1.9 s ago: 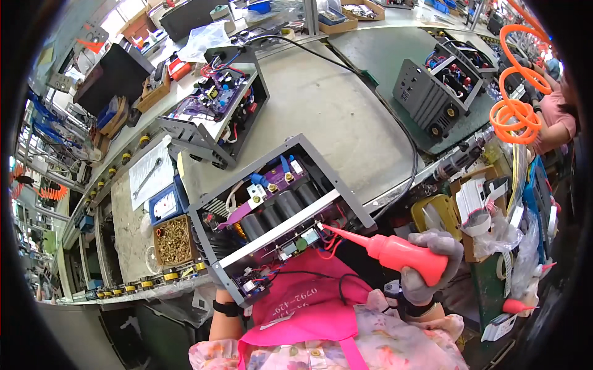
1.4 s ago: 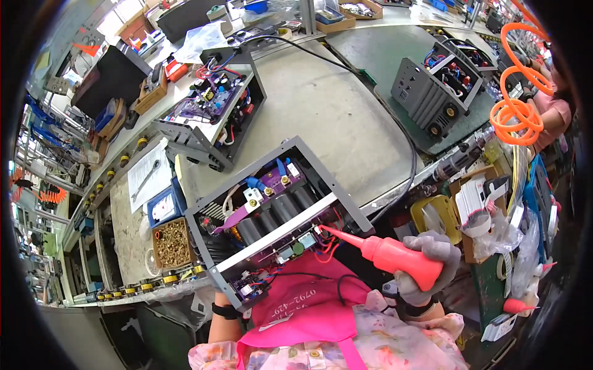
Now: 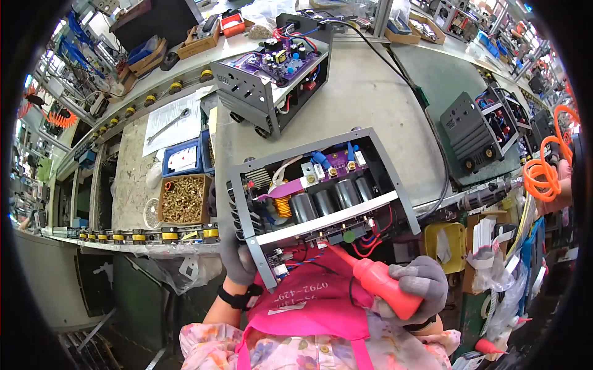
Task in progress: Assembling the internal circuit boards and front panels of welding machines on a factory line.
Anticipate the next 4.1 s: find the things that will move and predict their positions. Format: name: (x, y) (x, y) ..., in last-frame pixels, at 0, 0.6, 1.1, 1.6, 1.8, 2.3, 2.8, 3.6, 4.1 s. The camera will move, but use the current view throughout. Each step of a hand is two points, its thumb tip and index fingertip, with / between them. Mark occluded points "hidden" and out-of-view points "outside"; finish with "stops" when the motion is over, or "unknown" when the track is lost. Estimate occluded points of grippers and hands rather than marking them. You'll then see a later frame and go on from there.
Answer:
red glue squeeze bottle: (384, 285) (352, 305) (352, 312) (347, 254) (336, 244) (330, 235) (351, 257) (348, 263) (419, 244)
open welding machine with purple circuit board: (320, 203) (321, 203) (322, 202) (316, 169) (326, 165) (323, 165) (318, 166) (318, 169) (304, 146)
left hand: (244, 240)/(247, 227) (295, 289)/(270, 251) (295, 284)/(276, 252) (243, 229)/(240, 193) (247, 230)/(239, 184) (243, 231)/(236, 187) (246, 230)/(239, 191) (244, 230)/(244, 199) (217, 191)/(242, 183)
right hand: (374, 293)/(405, 284) (340, 325)/(378, 306) (344, 328)/(376, 318) (350, 277)/(367, 271) (339, 267)/(351, 254) (327, 265)/(335, 237) (349, 281)/(370, 264) (347, 282)/(362, 270) (385, 274)/(437, 257)

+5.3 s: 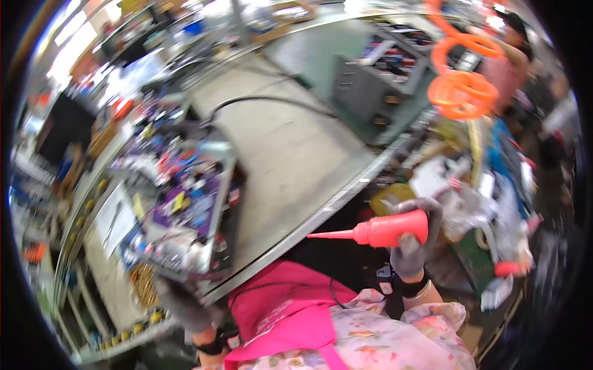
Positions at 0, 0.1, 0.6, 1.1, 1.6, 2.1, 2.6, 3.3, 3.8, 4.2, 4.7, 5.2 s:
red glue squeeze bottle: (387, 230) (429, 219) (467, 244) (476, 245) stops
open welding machine with purple circuit board: (190, 211) (191, 203) (191, 203) (191, 203) (214, 199) (228, 181) (246, 130) (234, 139) (230, 142) stops
open welding machine with purple circuit board: (153, 148) (153, 148) (153, 148) (153, 148) (148, 146) (150, 148) (160, 200) (160, 186) (141, 189) (146, 186) (156, 182) (159, 181)
left hand: (154, 280)/(165, 267) (152, 280)/(169, 272) (136, 276)/(153, 267) (134, 196)/(151, 195) (147, 193)/(169, 190) (144, 189)/(167, 186) (196, 258)/(209, 243) (210, 235)/(211, 227) (211, 240)/(208, 228) (194, 232)/(198, 222) (188, 219)/(182, 219) (175, 231)/(172, 228)
right hand: (401, 236)/(419, 205) (450, 220)/(457, 200) (479, 229)/(486, 225) (258, 270)/(255, 252) (255, 274)/(252, 253) (268, 251)/(271, 224) (294, 179)/(295, 152) (283, 163)/(295, 128) (282, 160)/(274, 136) (265, 164)/(270, 131) (281, 178)/(278, 155) (433, 171)/(438, 165)

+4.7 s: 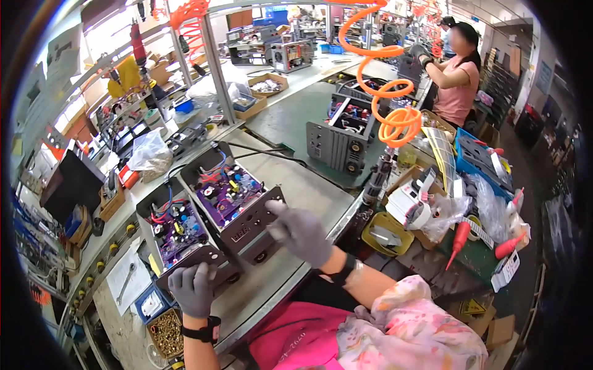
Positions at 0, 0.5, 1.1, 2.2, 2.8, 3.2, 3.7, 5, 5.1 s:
white and red front panel sticker: hidden hidden hidden (248, 284) (241, 288) (241, 295) (237, 295) (231, 308) (233, 297)
left hand: (208, 268)/(205, 266) (196, 279)/(195, 275) (207, 283)/(197, 275) (256, 285)/(268, 278) (248, 286)/(261, 281) (249, 293)/(262, 287) (245, 296)/(257, 290) (247, 321)/(250, 315) (212, 345)/(211, 338)
right hand: (280, 224)/(276, 206) (406, 196)/(409, 190) (414, 188)/(416, 185) (274, 290)/(259, 282) (268, 293)/(253, 280) (265, 298)/(251, 288) (259, 303)/(243, 292) (264, 303)/(260, 293) (268, 271)/(263, 268)

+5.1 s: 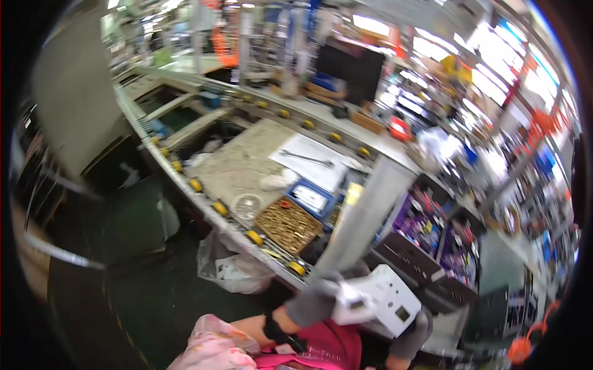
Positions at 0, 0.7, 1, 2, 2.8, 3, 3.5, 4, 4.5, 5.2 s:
white and red front panel sticker: (389, 298) (393, 304) (394, 280) (404, 261) (404, 261) (403, 260) (403, 259) stops
white sticker backing paper: (350, 303) (312, 288) hidden hidden hidden hidden hidden (324, 270) (327, 313) (346, 336)
left hand: (331, 292)/(338, 289) (362, 316)/(369, 308) (365, 270)/(367, 267) (374, 246)/(372, 249) (376, 246)/(375, 247) (377, 245)/(365, 250) (376, 243)/(358, 245) (351, 252)/(354, 239) (348, 292)/(357, 283) (379, 316)/(385, 315)
right hand: (414, 316)/(411, 309) (391, 323)/(404, 307) (409, 300)/(406, 299) (422, 281)/(420, 281) (422, 280)/(419, 281) (421, 279)/(419, 279) (420, 276)/(417, 277) (443, 312)/(442, 322) outside (443, 368)/(450, 365)

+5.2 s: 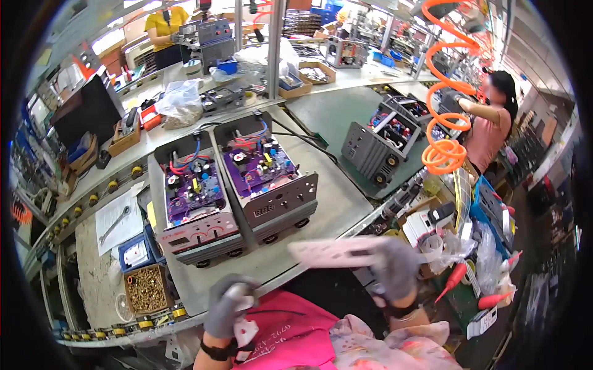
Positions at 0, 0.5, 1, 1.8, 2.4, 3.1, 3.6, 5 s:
white and red front panel sticker: (338, 252) (266, 258) (265, 257) (259, 259) (254, 258) (253, 263) (253, 263) (271, 251)
white sticker backing paper: (245, 331) (278, 320) (275, 316) (278, 312) (255, 316) (277, 314) (278, 314) (241, 320)
left hand: (244, 293)/(254, 282) (278, 270)/(283, 271) (273, 266)/(279, 269) (269, 266)/(279, 270) (252, 264)/(265, 271) (261, 264)/(271, 271) (261, 265)/(269, 271) (203, 289)/(213, 285)
right hand: (372, 256)/(375, 248) (287, 281)/(282, 263) (283, 282)/(277, 263) (282, 284)/(275, 264) (282, 279)/(266, 257) (281, 276)/(265, 255) (280, 277)/(263, 256) (310, 234)/(300, 232)

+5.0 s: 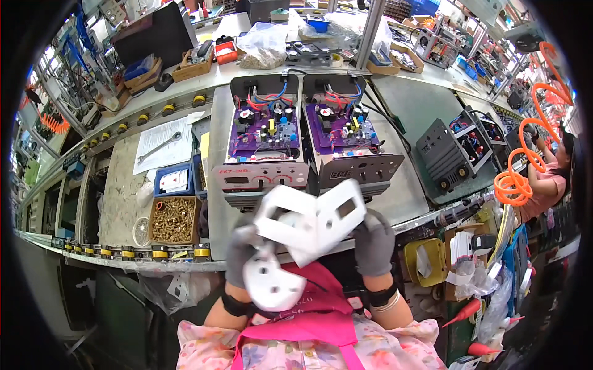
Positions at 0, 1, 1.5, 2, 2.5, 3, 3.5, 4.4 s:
white and red front panel sticker: (329, 220) (354, 201) (347, 181) (348, 181) (357, 181) (345, 180) (337, 176) (326, 166)
white sticker backing paper: (273, 282) (329, 247) (335, 223) (335, 222) (336, 222) (335, 219) (325, 218) hidden
white sticker backing paper: (285, 216) (304, 257) (311, 240) (310, 241) (313, 241) (311, 237) hidden hidden
left hand: (245, 238)/(257, 238) (324, 215)/(323, 214) (328, 190)/(320, 199) (327, 188)/(319, 198) (329, 189)/(322, 199) (325, 185)/(314, 197) (323, 184)/(308, 197) unknown
right hand: (369, 215)/(359, 209) (396, 203)/(390, 196) (392, 180)/(386, 180) (391, 177)/(386, 181) (394, 178)/(388, 181) (388, 177)/(383, 179) (384, 177)/(383, 174) (479, 239)/(480, 235)

